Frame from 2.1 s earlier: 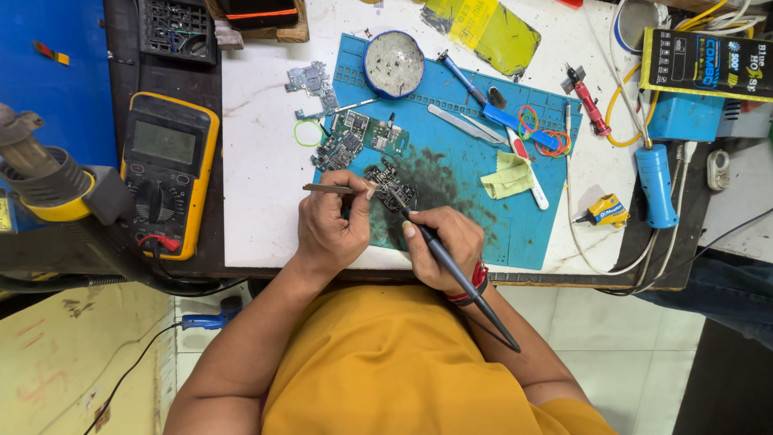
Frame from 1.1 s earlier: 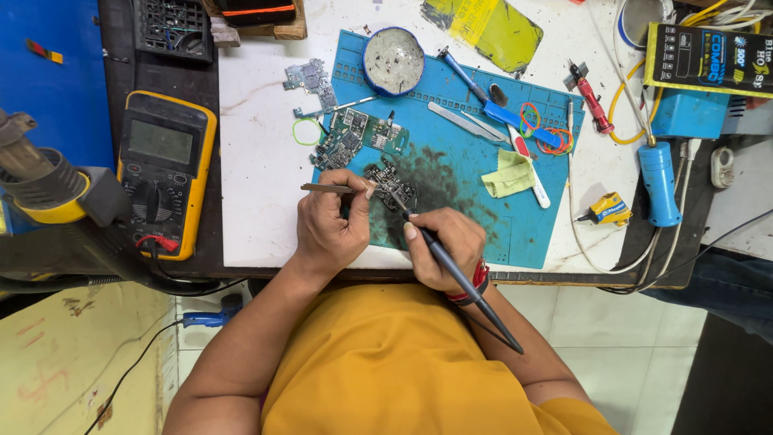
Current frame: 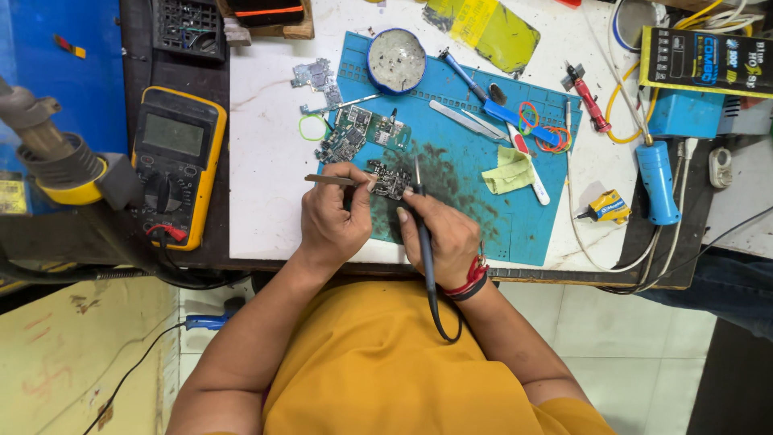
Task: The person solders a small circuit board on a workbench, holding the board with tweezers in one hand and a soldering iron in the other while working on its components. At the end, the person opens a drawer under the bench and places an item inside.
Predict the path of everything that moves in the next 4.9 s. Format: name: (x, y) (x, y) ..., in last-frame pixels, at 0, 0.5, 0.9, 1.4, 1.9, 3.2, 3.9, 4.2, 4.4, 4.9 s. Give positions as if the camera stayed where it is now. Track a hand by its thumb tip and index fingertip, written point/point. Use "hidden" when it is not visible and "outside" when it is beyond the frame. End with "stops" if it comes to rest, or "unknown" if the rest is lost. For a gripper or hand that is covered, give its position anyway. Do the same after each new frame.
dark grey soldering iron: (425, 237) (440, 238) (438, 254) stops
right hand: (403, 209)/(406, 193) (415, 214)/(426, 204) (408, 222)/(413, 218) stops

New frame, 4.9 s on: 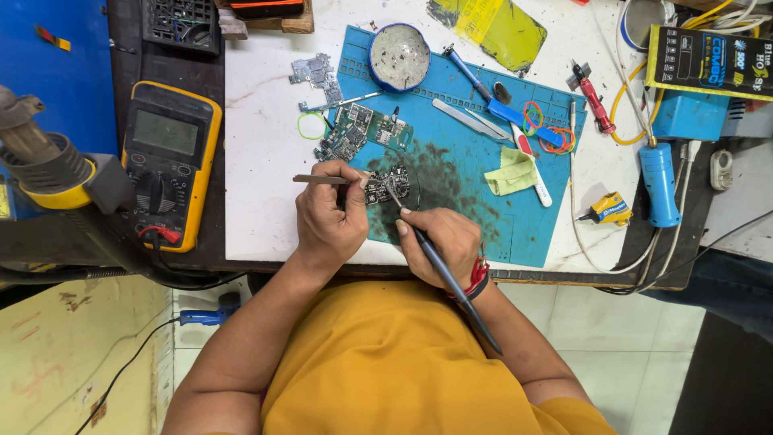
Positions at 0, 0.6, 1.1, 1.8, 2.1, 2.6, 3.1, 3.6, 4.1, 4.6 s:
dark grey soldering iron: (430, 251) (430, 252) (433, 252) (435, 253) (431, 253) (430, 250) (430, 251) (427, 250) (478, 219) (386, 160)
metal tweezers: (329, 179) (328, 180) (328, 180) (329, 181) (328, 181) (328, 180) (328, 180) (329, 179) (316, 154) (277, 107)
small black circuit board: (386, 185) (386, 185) (386, 186) (387, 186) (386, 186) (386, 186) (386, 186) (387, 185) (385, 167) (369, 133)
left hand: (362, 177)/(351, 172) (362, 177)/(350, 172) (362, 178)/(351, 173) (361, 178)/(350, 173) (361, 179)/(350, 173) (362, 178)/(350, 173) (361, 179)/(350, 173) (361, 177)/(349, 172) (348, 151)/(335, 144) (304, 101)/(290, 95)
right hand: (403, 221)/(407, 216) (403, 221)/(407, 215) (405, 221)/(409, 216) (406, 221)/(412, 217) (404, 222)/(408, 216) (401, 220)/(407, 214) (403, 221)/(407, 214) (401, 220)/(406, 215) (443, 180)/(449, 180) (356, 159)/(388, 116)

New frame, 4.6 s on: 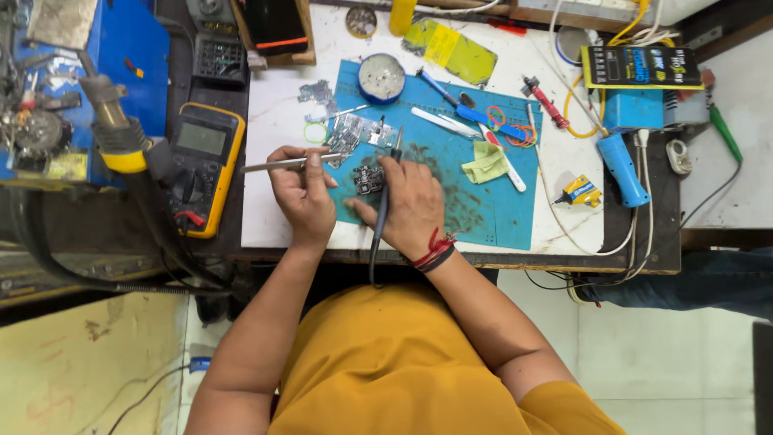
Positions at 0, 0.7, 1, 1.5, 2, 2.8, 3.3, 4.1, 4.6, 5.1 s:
dark grey soldering iron: (385, 199) (406, 212) (412, 241) (462, 243) (470, 283) (456, 301) (452, 303) (460, 297) stops
metal tweezers: (292, 162) (302, 182) (312, 190) (344, 221) (348, 237) (346, 250) stops
small black circuit board: (370, 178) (388, 183) (399, 209) (397, 223) (396, 241) stops
left hand: (315, 156)/(303, 153) (325, 175)/(312, 171) (343, 186)/(329, 180) (377, 218)/(366, 212) (381, 234)/(372, 229) stops
right hand: (359, 200)/(384, 162) (385, 202)/(403, 173) (384, 232)/(411, 204) (440, 229)/(462, 203) (432, 255)/(440, 253) (422, 270)/(431, 266) (421, 271)/(430, 269) (418, 270)/(432, 267) (417, 268)/(432, 265) (416, 264)/(429, 261)

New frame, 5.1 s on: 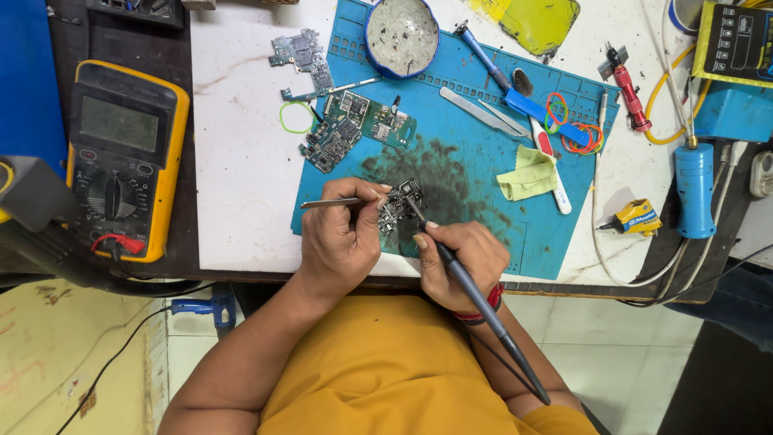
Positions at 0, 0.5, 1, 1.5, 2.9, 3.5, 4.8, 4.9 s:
dark grey soldering iron: (459, 271) (459, 266) (460, 262) (463, 255) (427, 221) (482, 252) stops
metal tweezers: (341, 202) (341, 195) (342, 189) (343, 181) (319, 186) (338, 195) stops
small black circuit board: (399, 204) (399, 200) (399, 197) (401, 191) (389, 186) (391, 190) stops
left hand: (379, 197)/(367, 189) (380, 190)/(367, 184) (381, 185)/(368, 179) (381, 178)/(369, 172) (360, 186)/(340, 176) (375, 193)/(364, 187) stops
right hand: (419, 230)/(434, 229) (418, 223)/(436, 224) (418, 221)/(434, 220) (418, 214)/(434, 214) (392, 212)/(418, 175) (433, 211)/(441, 211) (425, 212)/(434, 211) (425, 212)/(434, 211)

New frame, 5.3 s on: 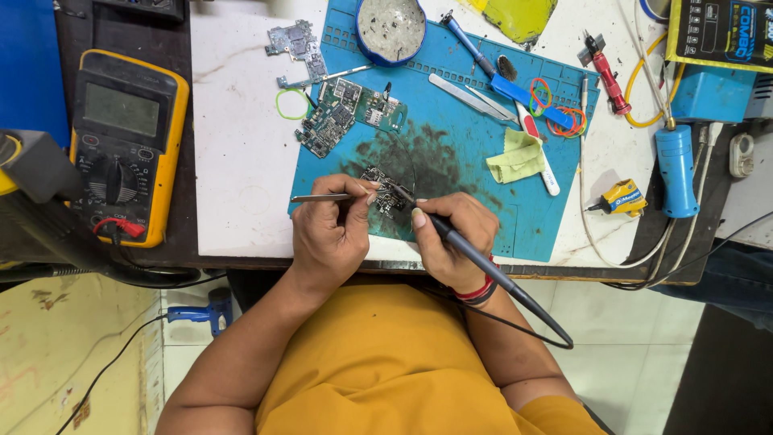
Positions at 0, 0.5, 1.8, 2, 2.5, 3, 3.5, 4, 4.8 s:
dark grey soldering iron: (467, 247) (428, 235) (464, 256) (463, 255) (464, 256) (464, 255) (464, 255) (464, 237) (460, 254)
metal tweezers: (333, 197) (329, 191) (328, 198) (328, 199) (328, 200) (327, 200) (327, 200) (326, 176) (328, 180)
left hand: (370, 192)/(358, 188) (364, 187)/(353, 181) (364, 193)/(353, 187) (363, 194)/(354, 188) (364, 194)/(353, 188) (364, 195)/(353, 189) (361, 193)/(352, 188) (361, 177)/(347, 168) (365, 180)/(350, 173)
right hand: (417, 210)/(423, 208) (407, 201)/(413, 183) (422, 219)/(432, 219) (422, 220)/(432, 219) (423, 220)/(432, 220) (423, 220)/(432, 219) (423, 219)/(432, 219) (423, 205)/(435, 191) (417, 217)/(427, 216)

